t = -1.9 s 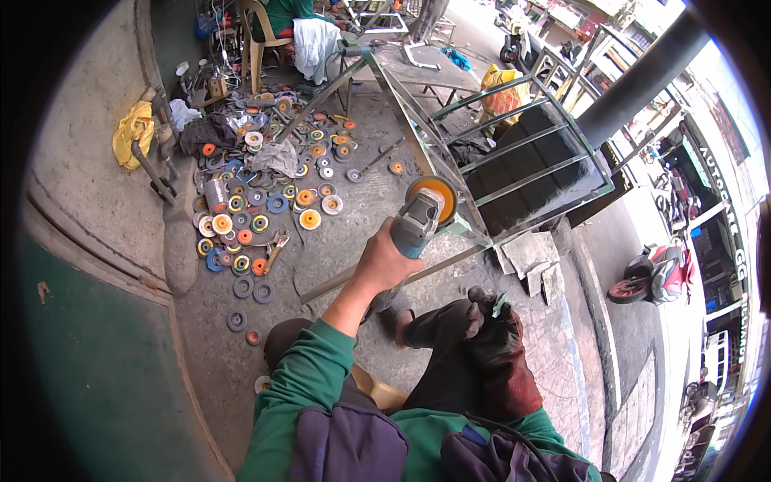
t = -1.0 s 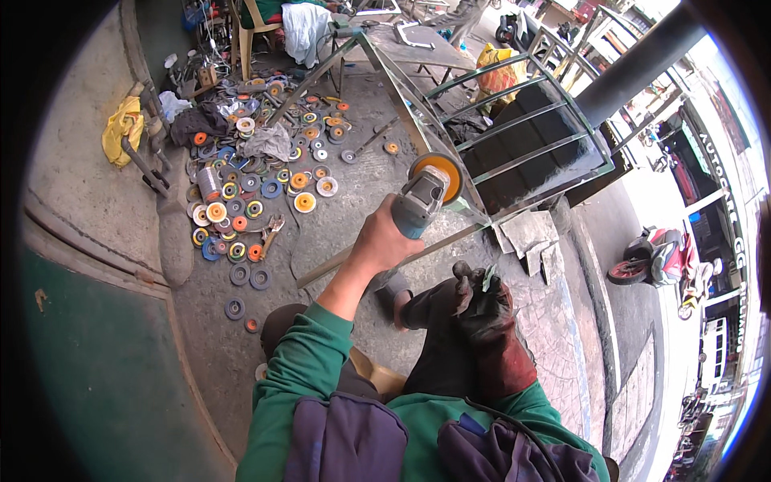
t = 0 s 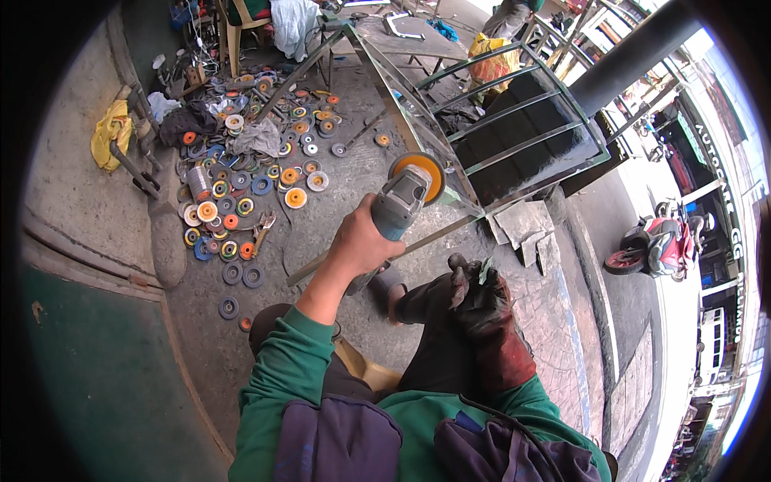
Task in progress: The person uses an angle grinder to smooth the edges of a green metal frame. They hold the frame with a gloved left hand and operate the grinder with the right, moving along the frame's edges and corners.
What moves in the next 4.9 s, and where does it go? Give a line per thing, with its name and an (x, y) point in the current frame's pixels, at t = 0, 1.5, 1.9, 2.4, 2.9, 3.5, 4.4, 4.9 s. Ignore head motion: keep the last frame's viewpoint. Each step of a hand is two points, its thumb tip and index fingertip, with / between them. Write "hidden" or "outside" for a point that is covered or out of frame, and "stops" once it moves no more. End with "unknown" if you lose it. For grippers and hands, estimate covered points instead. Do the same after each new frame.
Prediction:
angle grinder with orange disc: (398, 204) (396, 198) (433, 244) (433, 239) (428, 232) (399, 193) (397, 196) (391, 198)
left hand: (399, 237)/(381, 204) (397, 234)/(378, 201) (418, 273)/(413, 231) (419, 266)/(410, 227) (417, 262)/(408, 219) (400, 232)/(385, 200) stops
right hand: (489, 272)/(476, 266) (488, 267)/(469, 264) (490, 273)/(474, 263) (504, 275)/(483, 265) stops

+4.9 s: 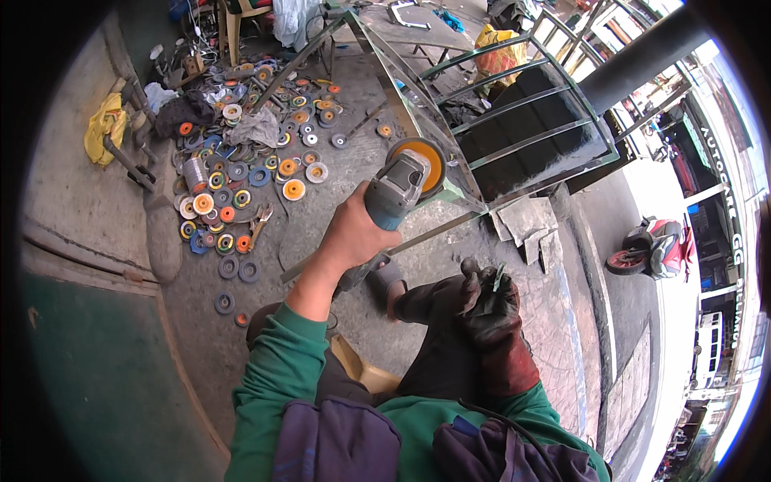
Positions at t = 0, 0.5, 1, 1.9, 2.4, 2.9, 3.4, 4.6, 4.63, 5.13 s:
angle grinder with orange disc: (393, 194) (390, 188) (388, 192) (390, 192) (390, 189) (388, 185) (387, 183) stops
small pale green piece of polishing compound: (498, 277) (492, 277) (506, 277) (541, 278) (486, 266) (485, 264) stops
left hand: (396, 229)/(382, 194) (395, 227)/(380, 193) (392, 232)/(381, 195) (392, 230)/(381, 196) (393, 226)/(380, 191) (394, 226)/(379, 191) (393, 225)/(380, 189) (395, 219)/(376, 182) stops
right hand: (508, 277)/(490, 275) (503, 277)/(484, 271) (576, 305)/(559, 268) (537, 279)/(519, 282) (488, 266)/(476, 259) (472, 264)/(468, 256) (482, 265)/(471, 257) (468, 268)/(463, 257) (468, 268)/(464, 258) (496, 258)/(467, 252)

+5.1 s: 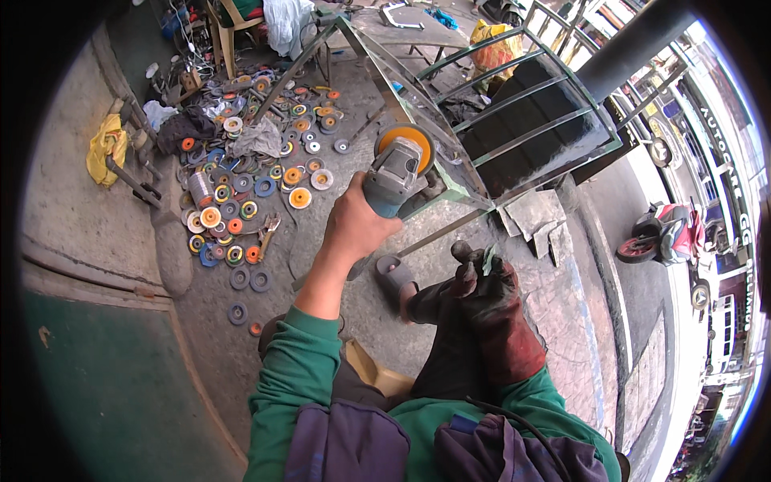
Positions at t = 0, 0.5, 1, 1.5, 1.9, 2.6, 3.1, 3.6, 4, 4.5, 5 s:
angle grinder with orange disc: (390, 181) (397, 181) (399, 182) (389, 174) (395, 173) (401, 172) (377, 175) (364, 172) (374, 179) (365, 167) (372, 182)
left hand: (397, 221)/(376, 185) (398, 220)/(382, 184) (399, 220)/(383, 184) (396, 214)/(379, 176) (398, 213)/(383, 180) (401, 210)/(393, 176) (384, 213)/(382, 182) (373, 213)/(370, 186) (377, 214)/(373, 187) (373, 209)/(369, 180) (375, 217)/(371, 182)
right hand: (505, 255)/(475, 250) (499, 257)/(475, 251) (495, 260)/(476, 254) (493, 262)/(476, 256) (490, 263)/(468, 251) (480, 263)/(472, 257) (474, 272)/(465, 258) (488, 265)/(464, 254) (497, 264)/(464, 256) (498, 265)/(469, 258) (493, 261)/(464, 254)

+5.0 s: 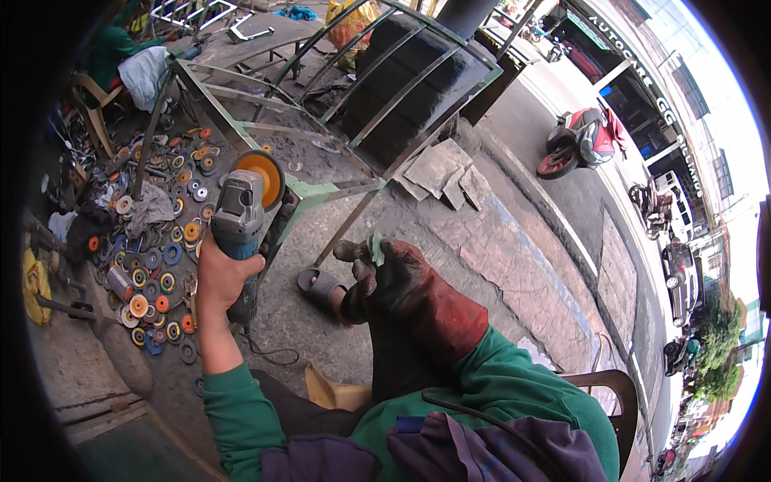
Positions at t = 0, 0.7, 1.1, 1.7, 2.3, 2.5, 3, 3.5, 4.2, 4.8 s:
angle grinder with orange disc: (239, 219) (238, 221) (236, 221) (243, 220) (242, 216) (241, 221) (245, 226) (238, 218) (250, 234) (244, 237)
small pale green piece of polishing compound: (376, 248) (378, 247) (379, 247) (382, 247) (378, 246) (372, 248) (371, 248) (365, 251) stops
left hand: (254, 253)/(239, 219) (255, 257)/(243, 227) (256, 254)/(243, 225) (259, 258)/(247, 226) (260, 255)/(241, 222) (260, 260)/(244, 226) (259, 259)/(245, 227) (257, 258)/(241, 226) (267, 268)/(252, 237) (269, 273)/(254, 243)
right hand: (386, 248)/(355, 251) (373, 263)/(354, 253) (391, 248)/(363, 250) (371, 255)/(356, 250) (374, 243)/(351, 244) (377, 244)/(357, 243) (373, 239)/(344, 247) (379, 244)/(357, 253) (370, 242)/(338, 252) (366, 248)/(343, 253)

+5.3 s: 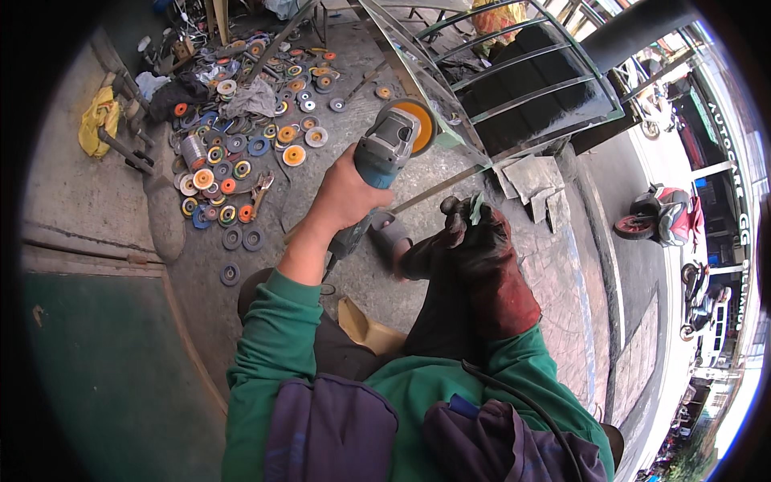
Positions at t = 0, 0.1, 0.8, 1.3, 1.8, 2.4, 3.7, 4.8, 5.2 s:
angle grinder with orange disc: (383, 153) (376, 146) (395, 137) (374, 141) (337, 167) (356, 155) (371, 150) (383, 147) (384, 141)
small pale green piece of polishing compound: (476, 208) (475, 209) (480, 211) (470, 208) (482, 204) (487, 207) (497, 208) stops
left hand: (385, 188)/(375, 158) (385, 188)/(371, 157) (394, 167)/(373, 130) (384, 178)/(375, 145) (350, 204)/(344, 182) (371, 194)/(365, 173) (382, 187)/(361, 159) (394, 188)/(378, 158) (395, 182)/(377, 146)
right hand: (472, 210)/(459, 205) (471, 211)/(461, 205) (465, 221)/(465, 216) (468, 205)/(448, 203) (490, 204)/(464, 199) (495, 205)/(473, 198) (501, 212)/(490, 203) stops

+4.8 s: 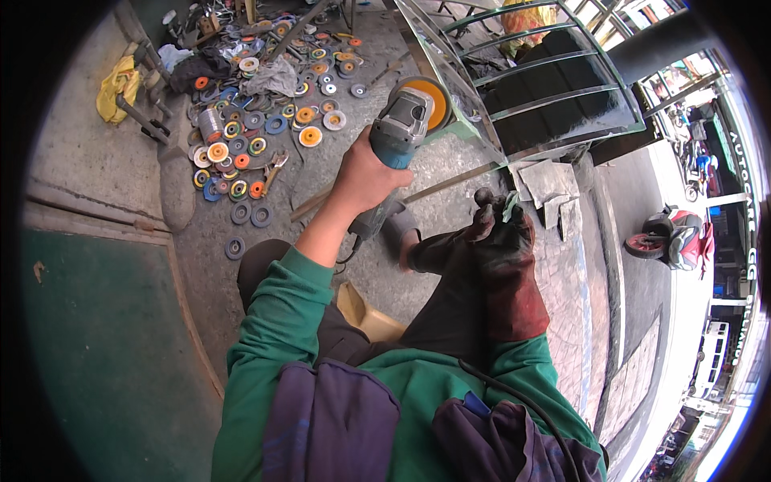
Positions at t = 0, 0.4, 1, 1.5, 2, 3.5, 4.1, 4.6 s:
angle grinder with orange disc: (398, 133) (399, 126) (396, 105) (405, 104) (378, 142) (372, 146) (366, 148) (363, 139)
small pale green piece of polishing compound: (510, 206) (509, 206) (510, 208) (506, 206) (495, 196) (510, 204) stops
left hand: (405, 174)/(392, 143) (406, 168)/(393, 131) (402, 140)/(389, 111) (407, 147)/(399, 113) (390, 181)/(381, 157) (393, 180)/(378, 163) (392, 180)/(379, 168) (386, 171)/(376, 163)
right hand: (516, 211)/(508, 200) (517, 212)/(504, 201) (514, 215)/(503, 206) (515, 211)/(501, 201) (504, 199)/(488, 189) (516, 204)/(505, 195) (520, 210)/(504, 193) (520, 206)/(495, 189)

